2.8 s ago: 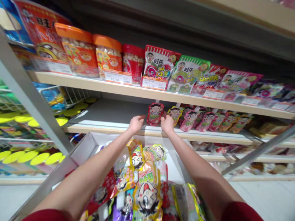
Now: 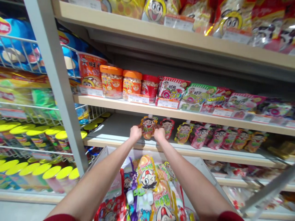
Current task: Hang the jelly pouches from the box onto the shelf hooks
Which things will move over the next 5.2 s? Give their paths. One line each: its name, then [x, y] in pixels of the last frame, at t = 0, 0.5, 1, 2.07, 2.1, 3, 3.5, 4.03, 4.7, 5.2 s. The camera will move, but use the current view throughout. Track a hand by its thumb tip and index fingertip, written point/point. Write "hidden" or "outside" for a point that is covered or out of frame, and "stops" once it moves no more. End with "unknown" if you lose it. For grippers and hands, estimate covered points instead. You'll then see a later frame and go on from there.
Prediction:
orange jelly pouch: [147, 174] [147, 174] [147, 175] [150, 166] [149, 167] [149, 175] [147, 133] [149, 130] stops
orange jelly pouch: [162, 204] [162, 204] [162, 204] [162, 204] [162, 204] [162, 204] [162, 204] [162, 204] outside [166, 179]
right hand: [155, 126]/[152, 124] [155, 129]/[152, 128] [158, 185]/[149, 176] [161, 170]/[156, 171] [161, 171]/[155, 171] [158, 167]/[155, 172] [153, 133]/[151, 136] [156, 135]/[154, 132] [165, 184]/[165, 186] [183, 163]/[183, 171]

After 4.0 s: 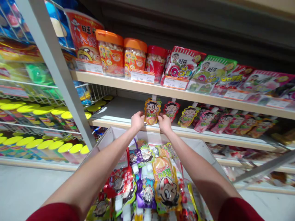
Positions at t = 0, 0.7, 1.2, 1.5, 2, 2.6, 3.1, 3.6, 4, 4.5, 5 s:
orange jelly pouch: [166, 184] [166, 187] [168, 154] [158, 152] [150, 149] [150, 115] [152, 111] stops
red jelly pouch: [120, 180] [120, 180] [120, 180] [120, 180] [120, 180] [120, 180] [120, 180] [113, 186] [112, 187] [110, 170] [141, 143]
left hand: [144, 117]/[145, 113] [154, 175]/[162, 172] [162, 159]/[161, 162] [153, 144]/[153, 148] [144, 127]/[146, 127] [143, 117]/[145, 118] [142, 117]/[143, 113] [122, 154]/[127, 153] [121, 153]/[127, 153] [111, 155]/[121, 150] [138, 140]/[142, 139]
right hand: [159, 117]/[157, 114] [167, 160]/[166, 162] [186, 143]/[185, 149] [179, 147]/[178, 139] [160, 144]/[156, 147] [157, 118]/[155, 120] [159, 118]/[158, 114] [136, 179]/[122, 171] [132, 178]/[120, 175] [130, 158]/[120, 157] [153, 134]/[150, 135]

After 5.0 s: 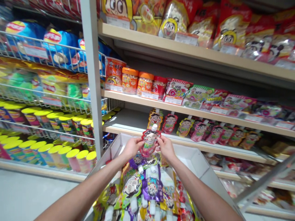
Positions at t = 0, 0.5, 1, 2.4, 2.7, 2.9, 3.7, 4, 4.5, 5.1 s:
red jelly pouch: [149, 142] [162, 143] [172, 126] [170, 124] stops
yellow-green jelly pouch: [167, 158] [167, 158] [167, 158] [161, 157] [165, 158] [165, 156] [189, 131] [187, 128] stops
red jelly pouch: hidden hidden hidden hidden hidden hidden [191, 174] [191, 174] [191, 174] [185, 184]
left hand: [146, 142]/[148, 142] [158, 142]/[156, 144] [165, 126]/[166, 128] [157, 153]/[159, 155] unknown
right hand: [157, 138]/[155, 139] [169, 143]/[168, 145] [178, 128]/[177, 129] [168, 154]/[166, 154] [169, 165]/[165, 165] [174, 162]/[172, 156] [193, 133]/[193, 132] [190, 130]/[190, 130] [190, 136]/[189, 131] [177, 166]/[177, 165]

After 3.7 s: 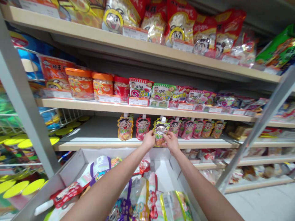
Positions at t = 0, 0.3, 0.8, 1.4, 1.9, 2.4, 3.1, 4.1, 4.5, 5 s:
red jelly pouch: [151, 190] [151, 190] [151, 190] [153, 199] [153, 194] [118, 180] [140, 135] [140, 128] stops
red jelly pouch: [143, 166] [143, 166] [143, 166] [143, 166] [143, 166] [143, 166] [143, 166] [143, 166] [144, 168] [144, 158]
left hand: [156, 136]/[158, 134] [156, 134]/[157, 131] [152, 143]/[151, 136] [143, 188]/[148, 187] [146, 180]/[144, 189] [131, 169]/[134, 163] [135, 137]/[138, 140] [135, 144]/[136, 138] [137, 169]/[141, 163] [140, 163]/[142, 158]
right hand: [163, 135]/[164, 134] [163, 131]/[163, 131] [163, 138]/[163, 132] [152, 174]/[153, 172] [158, 166]/[160, 164] [141, 178]/[138, 171] [148, 138]/[145, 139] [148, 144]/[147, 140] [149, 166]/[150, 173] [145, 154]/[144, 158]

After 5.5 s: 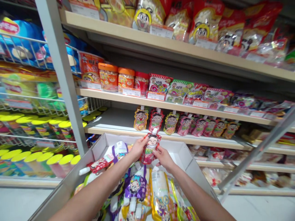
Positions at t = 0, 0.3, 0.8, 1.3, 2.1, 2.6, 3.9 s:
red jelly pouch: [151, 148] [152, 142] [156, 125] [156, 120] stops
yellow-green jelly pouch: [138, 152] [138, 152] [138, 152] [138, 152] [136, 156] [131, 153] [147, 149]
left hand: [150, 138]/[153, 139] [151, 133]/[155, 135] [152, 131]/[151, 128] [152, 126]/[151, 124] [133, 157]/[137, 153] [131, 157]/[135, 153] [147, 133]/[150, 136]
right hand: [153, 151]/[152, 148] [154, 145]/[153, 142] [158, 128]/[158, 129] [157, 124]/[158, 125] [147, 163]/[142, 155] [141, 148]/[138, 149] [154, 150]/[151, 152]

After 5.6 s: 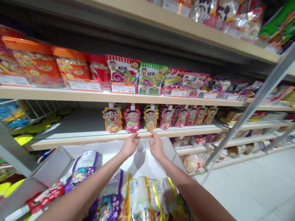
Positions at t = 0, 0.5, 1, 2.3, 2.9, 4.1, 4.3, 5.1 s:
purple jelly pouch: [111, 201] [111, 201] [109, 205] [122, 170] [103, 167] [73, 125] stops
purple jelly pouch: [83, 172] [83, 172] [83, 172] [83, 172] [83, 172] [83, 172] [79, 175] [79, 167]
right hand: [151, 138]/[150, 131] [128, 190]/[122, 178] [123, 201]/[110, 191] [130, 164]/[128, 170] [115, 160]/[111, 162] [93, 152]/[90, 140] [93, 187]/[83, 174] [83, 159]/[80, 164]

